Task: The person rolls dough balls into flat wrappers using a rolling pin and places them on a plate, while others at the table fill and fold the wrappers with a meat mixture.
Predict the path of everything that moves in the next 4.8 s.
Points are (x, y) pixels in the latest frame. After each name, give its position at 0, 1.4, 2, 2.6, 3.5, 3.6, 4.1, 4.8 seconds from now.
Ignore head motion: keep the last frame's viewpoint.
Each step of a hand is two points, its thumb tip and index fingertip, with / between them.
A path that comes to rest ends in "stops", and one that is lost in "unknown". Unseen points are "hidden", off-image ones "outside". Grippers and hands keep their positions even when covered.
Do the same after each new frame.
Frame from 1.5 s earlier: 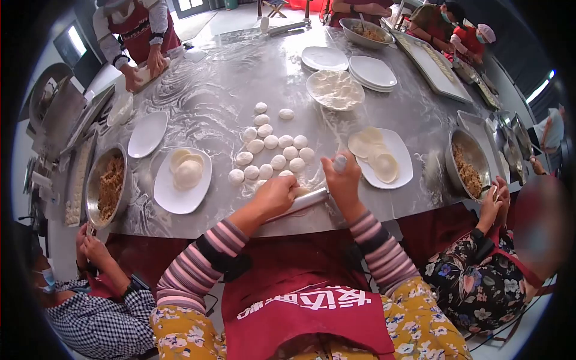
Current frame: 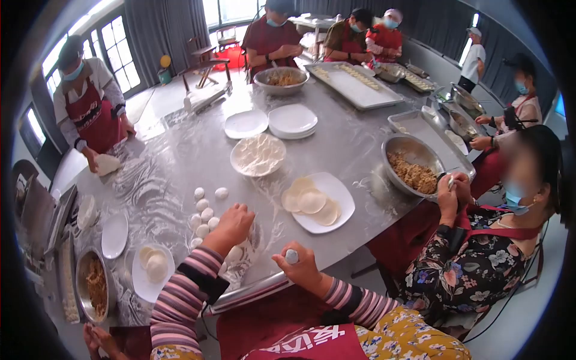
metal rolling pin with upright handle: (256, 290) (255, 275) (264, 290) (253, 273) (253, 277) (255, 290) (254, 290) (263, 286)
white dough piece: hidden hidden (255, 274) hidden hidden (257, 273) (257, 272) (298, 219)
left hand: (247, 225)/(248, 222) (249, 265)/(247, 264) (247, 269)/(243, 267) (250, 264)/(245, 263) (250, 264)/(248, 265) (248, 268)/(246, 268) (244, 266)/(245, 264) (281, 224)/(280, 218)
right hand: (273, 257)/(285, 255) (260, 237)/(269, 231) (266, 249)/(280, 233) (257, 238)/(270, 224) (264, 240)/(273, 237) (274, 252)/(283, 251) (274, 252)/(284, 250) (276, 262)/(288, 260)

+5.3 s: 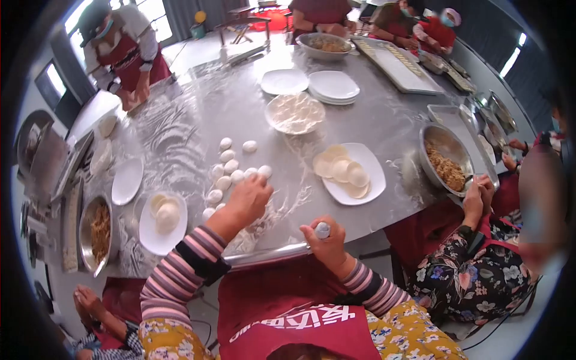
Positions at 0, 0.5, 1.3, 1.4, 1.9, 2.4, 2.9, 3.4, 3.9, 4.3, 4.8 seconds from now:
metal rolling pin with upright handle: (270, 256) (270, 257) (268, 252) (268, 245) (272, 233) (268, 247) (271, 255) (271, 254) (275, 253) (271, 255) (261, 240)
white dough piece: hidden hidden (271, 235) (272, 231) (274, 232) (276, 233) (277, 234) (278, 236) (288, 218) (337, 176) (337, 176)
white dough piece: hidden (254, 199) (254, 199) (254, 199) (254, 199) (254, 199) (254, 199) (254, 199) (254, 199) (256, 200) (264, 215)
left hand: (262, 196)/(263, 193) (256, 216)/(253, 206) (262, 227)/(262, 226) (264, 227)/(263, 226) (268, 223)/(267, 220) (265, 225)/(264, 223) (266, 230)/(266, 229) (265, 230)/(267, 230) (288, 213)/(284, 210) (256, 199)/(254, 191) (264, 223)/(261, 219)
right hand: (300, 229)/(313, 228) (303, 229)/(315, 229) (298, 211)/(308, 209) (296, 209)/(307, 207) (289, 195)/(300, 194) (294, 205)/(305, 206) (300, 218)/(312, 218) (302, 220)/(314, 219) (302, 222)/(314, 223) (300, 222)/(312, 223) (286, 198)/(297, 198)

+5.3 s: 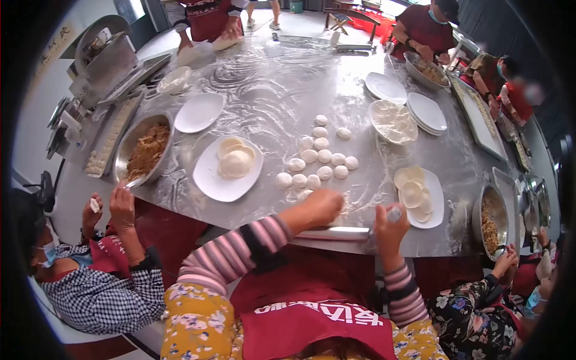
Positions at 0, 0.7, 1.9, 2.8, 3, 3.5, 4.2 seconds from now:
metal rolling pin with upright handle: (333, 234) (337, 219) (335, 225) (336, 223) (333, 233) (331, 237) (340, 232)
white dough piece: (338, 219) hidden (355, 211) (351, 218) (349, 220) (363, 223) (463, 199)
left hand: (338, 212)/(336, 211) (340, 210)/(337, 207) (342, 213)/(341, 210) (342, 211)/(342, 208) (339, 211)/(340, 207) (341, 215)/(336, 214) (352, 212)/(350, 202)
right hand: (377, 203)/(386, 209) (375, 190)/(386, 193) (378, 194)/(387, 198) (376, 192)/(386, 198) (378, 206)/(387, 211) (380, 213)/(391, 216) (397, 219)/(398, 216)

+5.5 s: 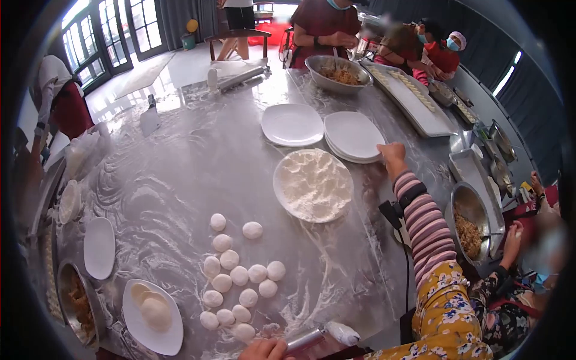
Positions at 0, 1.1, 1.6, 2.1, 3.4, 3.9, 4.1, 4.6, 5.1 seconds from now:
metal rolling pin with upright handle: (301, 341) (283, 342) (282, 330) (289, 345) (289, 348) (287, 342) (286, 334) (281, 338) (283, 357)
white square plate: (354, 134) (365, 264) stops
white dough piece: (243, 332) (248, 332) (268, 334) (286, 335) (290, 334) (291, 329) (289, 328) (285, 325) (359, 265)
white dough piece: (276, 270) (276, 270) (276, 270) (276, 270) (276, 270) (276, 270) (276, 270) (276, 270) (278, 299)
left hand: (290, 358)/(284, 345) (249, 339)/(238, 334) (282, 330)/(276, 326) (276, 337)/(275, 331) (282, 342)/(278, 337) (285, 340)/(281, 334) (283, 329)/(281, 324) (285, 333)/(280, 329) (283, 269)/(275, 258)
right hand: (377, 146)/(383, 149) (338, 346)/(339, 338) (316, 313)/(329, 314) (328, 325)/(341, 325) (331, 330)/(344, 331) (327, 326)/(341, 329) (317, 316)/(331, 318) (319, 317)/(332, 318) (334, 348)/(350, 347)

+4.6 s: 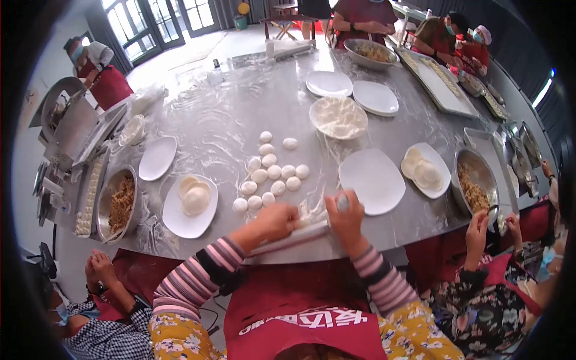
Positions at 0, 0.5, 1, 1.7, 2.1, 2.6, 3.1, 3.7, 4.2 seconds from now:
metal rolling pin with upright handle: (293, 238) (293, 252) (292, 233) (294, 233) (294, 228) (293, 234) (292, 247) (297, 232) (291, 229)
white dough piece: (300, 222) (366, 180) stops
white dough piece: (302, 171) (299, 192) (294, 216) hidden hidden hidden (296, 231) (304, 219) hidden
left hand: (298, 220)/(295, 219) (307, 172)/(303, 163) (296, 218)/(294, 215) (294, 223)/(293, 222) (296, 220)/(294, 218) (296, 219)/(295, 216) (292, 222)/(289, 221) (299, 221)/(297, 218) (292, 220)/(291, 217)
right hand: (326, 199)/(335, 199) (334, 227)/(346, 227) (323, 193)/(334, 194) (325, 191)/(335, 194) (321, 186)/(330, 185) (323, 191)/(333, 191) (332, 205)/(342, 207) (327, 192)/(338, 196) (321, 187)/(331, 188)

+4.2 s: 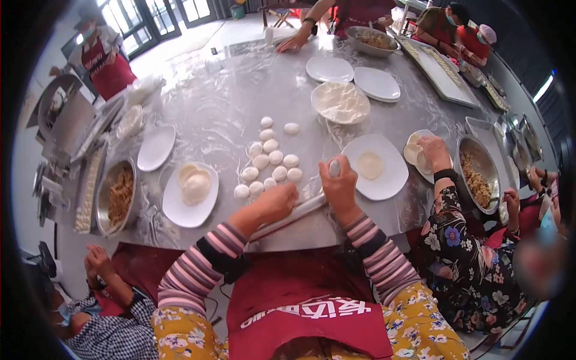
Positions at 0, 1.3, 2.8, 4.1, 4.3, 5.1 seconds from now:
metal rolling pin with upright handle: (295, 213) (297, 216) (298, 215) (299, 218) (295, 235) (304, 240)
white dough piece: (294, 175) hidden hidden (312, 202) (304, 218) (373, 160)
white dough piece: (291, 161) (291, 161) (291, 161) (291, 161) (291, 161) (296, 188)
left hand: (295, 204)/(295, 202) (300, 207)/(297, 204) (301, 203)/(301, 200) (302, 202)/(302, 199) (295, 209)/(296, 206) (305, 161)/(306, 154)
right hand: (325, 170)/(335, 171) (328, 176)/(338, 177) (327, 172)/(337, 173) (330, 174)/(339, 177) (338, 192)/(348, 193) (340, 216)/(353, 215)

